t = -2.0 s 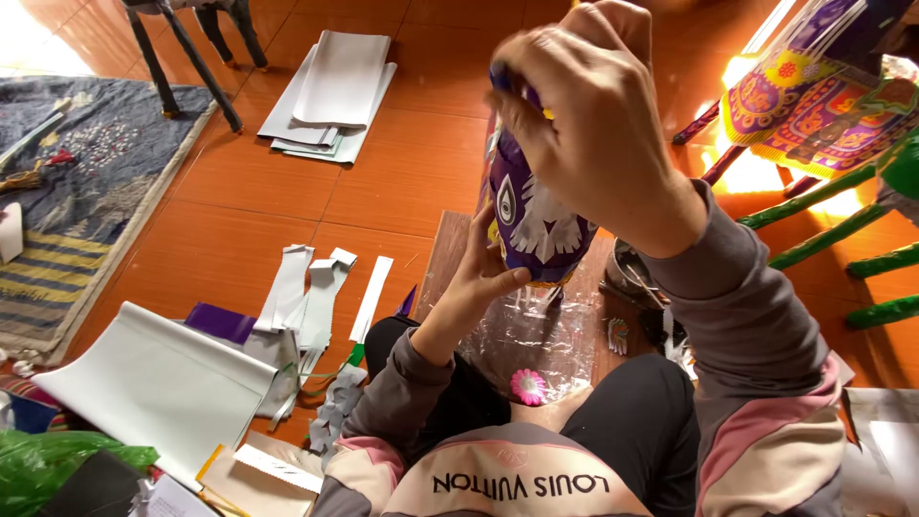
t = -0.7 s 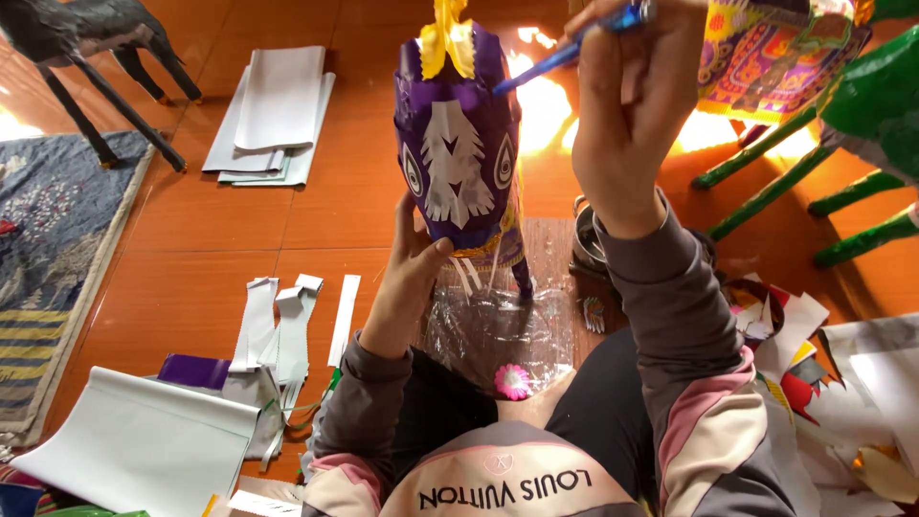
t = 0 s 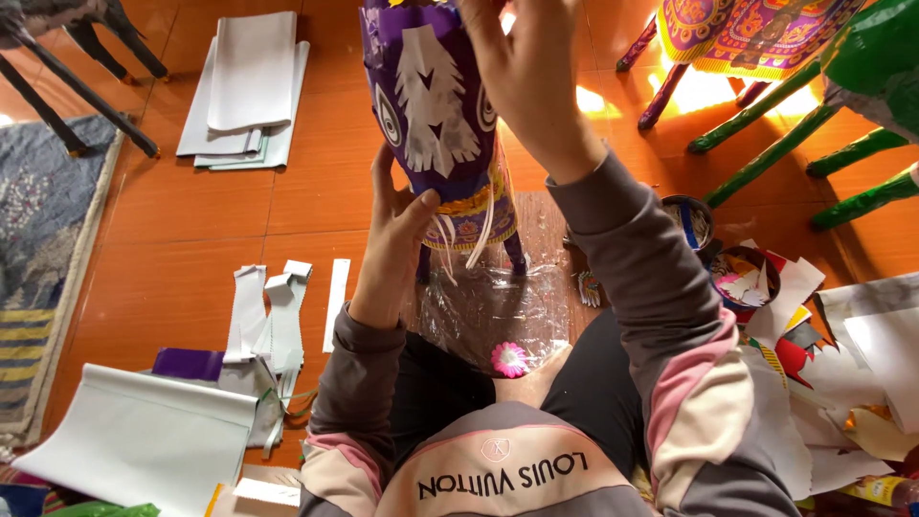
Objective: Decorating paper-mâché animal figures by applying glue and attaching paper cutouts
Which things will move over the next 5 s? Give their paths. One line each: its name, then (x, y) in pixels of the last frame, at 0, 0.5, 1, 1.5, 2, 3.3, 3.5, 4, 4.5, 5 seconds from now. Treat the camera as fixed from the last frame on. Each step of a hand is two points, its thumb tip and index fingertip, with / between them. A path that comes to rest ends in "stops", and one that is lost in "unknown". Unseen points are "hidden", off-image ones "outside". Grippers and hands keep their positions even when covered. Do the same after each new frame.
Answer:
blue craft knife: (596, 66) (612, 81) (560, 289) (575, 288) stops
purple paper ear: hidden hidden hidden hidden hidden (482, 329) (504, 338) (700, 309) (753, 278) hidden
purple paper ear: (370, 296) (370, 296) (370, 296) (370, 296) (370, 296) (473, 324) (489, 339) (418, 337) (379, 346) (394, 341)
left hand: (434, 194)/(402, 139) (431, 160)/(389, 104) (364, 256)/(340, 242) (328, 340)/(321, 341) (378, 302)/(367, 297) (476, 330)/(476, 330) (497, 341)/(495, 339) (433, 341)/(431, 319) (394, 340)/(391, 333) (400, 333)/(398, 329)

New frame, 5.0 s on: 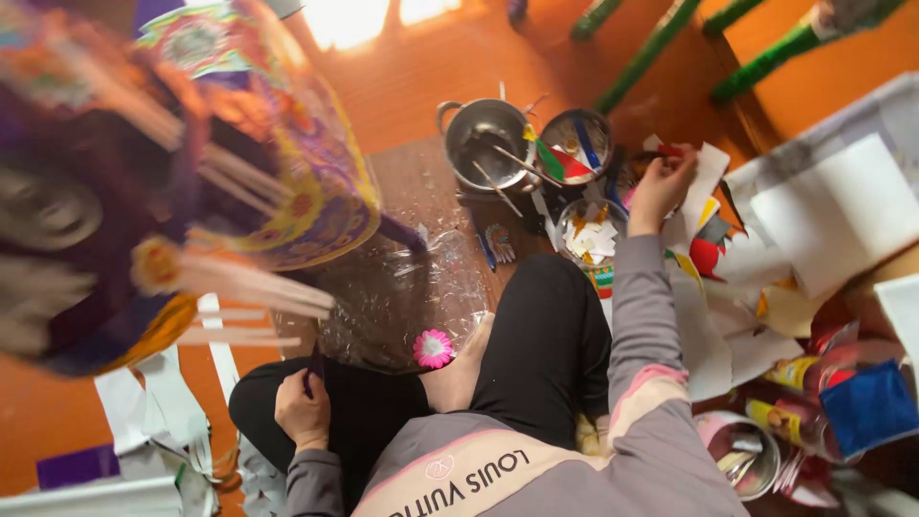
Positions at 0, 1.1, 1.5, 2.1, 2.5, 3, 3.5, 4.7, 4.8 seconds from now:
purple paper ear: (314, 368) (319, 368) (322, 368) (321, 365) (320, 362) (319, 361) (330, 359) (388, 406) (393, 405)
left hand: (310, 374)/(307, 369) (319, 382)/(314, 376) (319, 385)/(314, 377) (316, 384)/(314, 379) (317, 381)/(313, 376) (314, 378)/(309, 369) (324, 375)/(319, 365) (389, 405)/(400, 402) (390, 408)/(399, 405)
right hand: (660, 164)/(680, 146) (444, 187)/(455, 160) (450, 172)/(466, 159) (453, 173)/(466, 165) (440, 183)/(457, 157) (453, 189)/(466, 169) (436, 241)/(439, 221) (394, 413)/(397, 414) (400, 406)/(403, 407)

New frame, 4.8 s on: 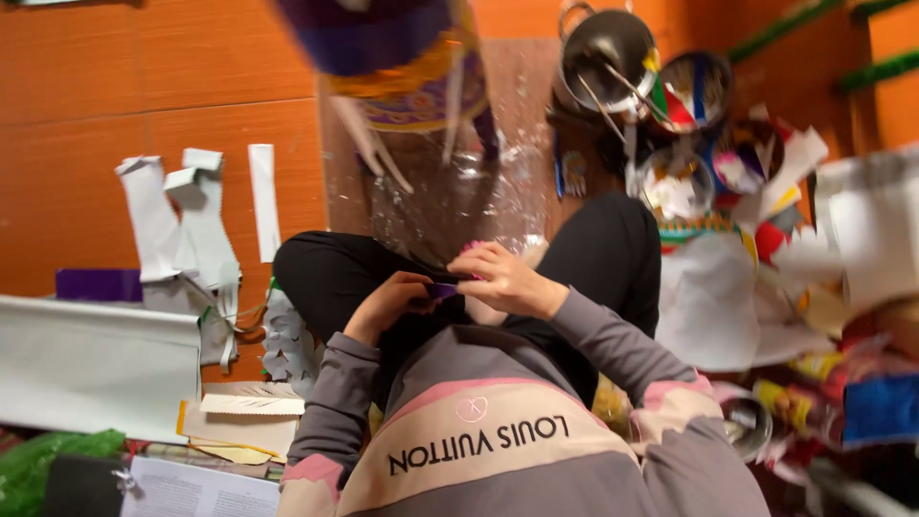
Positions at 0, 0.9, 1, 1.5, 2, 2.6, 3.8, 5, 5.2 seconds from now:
purple paper ear: (441, 290) (369, 242) (368, 240) (367, 240) (367, 240) (364, 236) (421, 221) (428, 231) (429, 231)
small gold paper cutout: hidden hidden hidden hidden hidden (675, 178) (431, 213) hidden hidden
left hand: (430, 295)/(439, 295) (357, 253)/(362, 243) (355, 253)/(360, 242) (356, 252)/(360, 241) (355, 252)/(359, 240) (357, 248)/(359, 231) (425, 221)/(427, 208) (433, 228)/(440, 223) (435, 228)/(443, 226)
right hand: (461, 286)/(462, 289) (574, 170)/(600, 134) (607, 180)/(621, 158) (670, 210)/(662, 198) (661, 182)/(660, 161) (671, 177)/(679, 173) (432, 217)/(435, 213) (445, 218)/(457, 173) (447, 219)/(459, 175)

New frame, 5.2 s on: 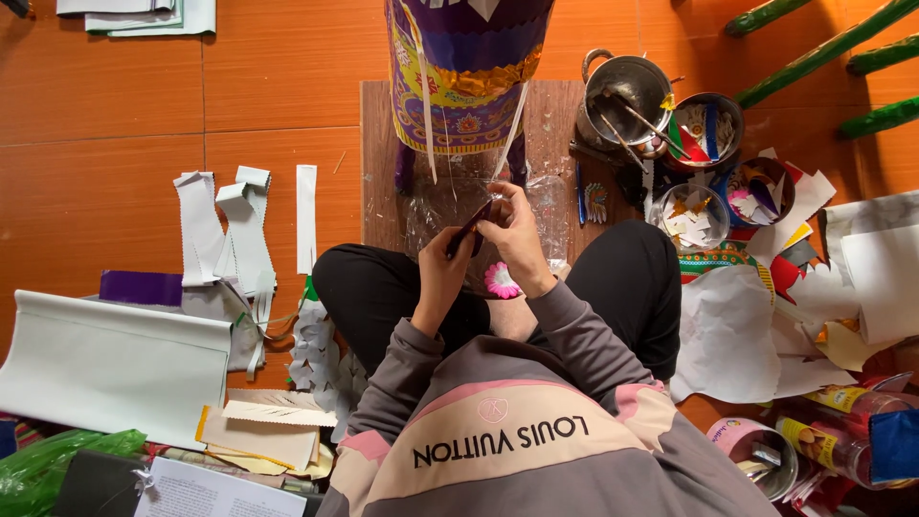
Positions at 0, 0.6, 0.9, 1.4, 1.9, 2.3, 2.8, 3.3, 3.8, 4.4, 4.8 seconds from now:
purple paper ear: (475, 223) (468, 223) (477, 225) (479, 231) (478, 225) (522, 214) (535, 236) stops
purple paper ear: (461, 237) (456, 237) (463, 242) (462, 243) (469, 236) (455, 235) (417, 249) (416, 252) (418, 255) (473, 246) (480, 259)
left hand: (467, 235)/(473, 234) (462, 237)/(470, 235) (466, 240)/(470, 232) (466, 245)/(472, 236) (463, 233)/(471, 229) (451, 240)/(454, 238) (405, 252)/(408, 249) (405, 260)/(408, 249) (410, 260)/(413, 249) (473, 246)/(478, 239) (476, 262)/(483, 261)
right hand: (478, 227)/(491, 187) (480, 220)/(489, 183) (482, 235)/(483, 191) (492, 223)/(489, 191) (468, 261)/(469, 254) (514, 227)/(510, 232) (549, 169)/(551, 156) (566, 113)/(589, 90) (587, 152)/(596, 131) (505, 255)/(485, 247) (506, 260)/(501, 263)

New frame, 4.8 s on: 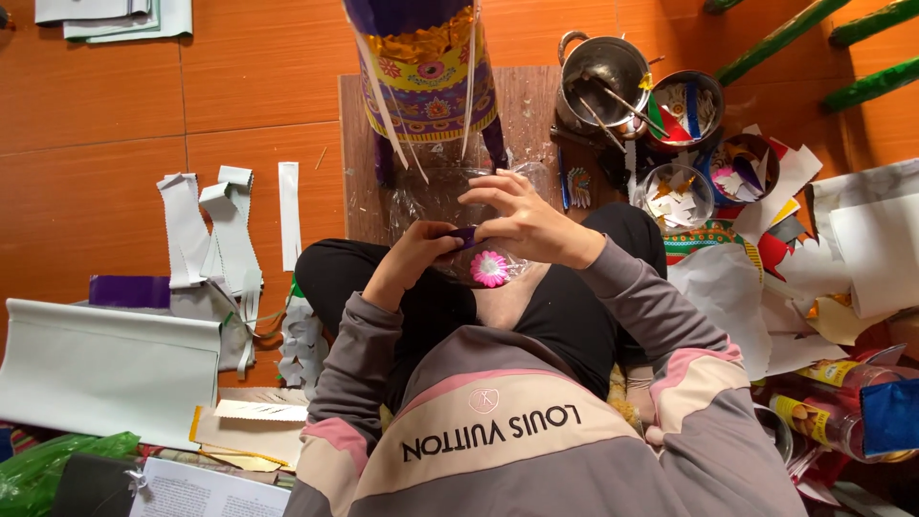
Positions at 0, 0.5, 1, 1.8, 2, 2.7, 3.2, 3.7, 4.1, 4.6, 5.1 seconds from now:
purple paper ear: (459, 237) (406, 233) (383, 241) (377, 245) (376, 245) (378, 240) (377, 248) (405, 230) (445, 228) (415, 227) (402, 215)
small gold paper cutout: hidden hidden hidden hidden hidden hidden (673, 182) (590, 199) (460, 226) hidden hidden
left hand: (458, 242)/(465, 242) (406, 245)/(407, 237) (374, 250)/(376, 242) (368, 252)/(369, 244) (369, 251)/(369, 246) (370, 249)/(370, 242) (371, 252)/(370, 245) (401, 242)/(403, 230) (438, 241)/(448, 230) (418, 241)/(430, 238) (403, 227)/(405, 213)
right hand: (484, 236)/(478, 238) (523, 206)/(516, 162) (564, 161)/(584, 120) (573, 153)/(587, 116) (572, 155)/(586, 108) (683, 206)/(676, 189) (662, 204)/(663, 192) (597, 202)/(598, 198) (457, 229)/(454, 230) (447, 251)/(425, 235) (437, 225)/(433, 219)

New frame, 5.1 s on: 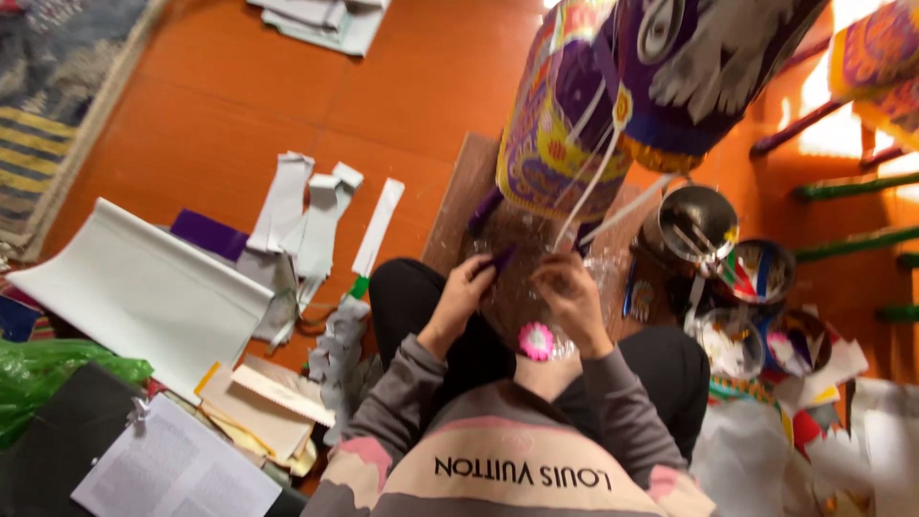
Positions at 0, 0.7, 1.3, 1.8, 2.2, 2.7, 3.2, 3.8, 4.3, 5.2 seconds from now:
purple paper ear: (583, 303) (583, 303) (583, 303) (583, 303) (583, 303) (583, 303) (583, 303) (583, 303) (530, 306) (519, 295)
purple paper ear: (495, 260) (520, 281) (528, 286) (532, 288) (530, 292) (527, 297) (528, 306) (515, 312) (513, 301) (500, 283)
small gold paper cutout: hidden hidden hidden (536, 289) (533, 294) (529, 299) (530, 308) (516, 311) (515, 297) (501, 280)
left hand: (493, 270)/(499, 259) (514, 293)/(517, 283) (519, 292)/(524, 290) (519, 298)/(525, 295) (522, 298)/(528, 298) (519, 303)/(524, 301) (518, 316)/(524, 300) (507, 333)/(523, 330) (517, 329)/(519, 311) (509, 306)/(510, 307)
right hand: (535, 281)/(535, 274) (525, 288)/(530, 282) (531, 293)/(558, 251) (530, 294)/(557, 250) (530, 297)/(553, 258) (538, 299)/(559, 261) (543, 303)/(558, 269) (564, 317)/(568, 305) (527, 323)/(520, 310) (718, 257)/(722, 253)

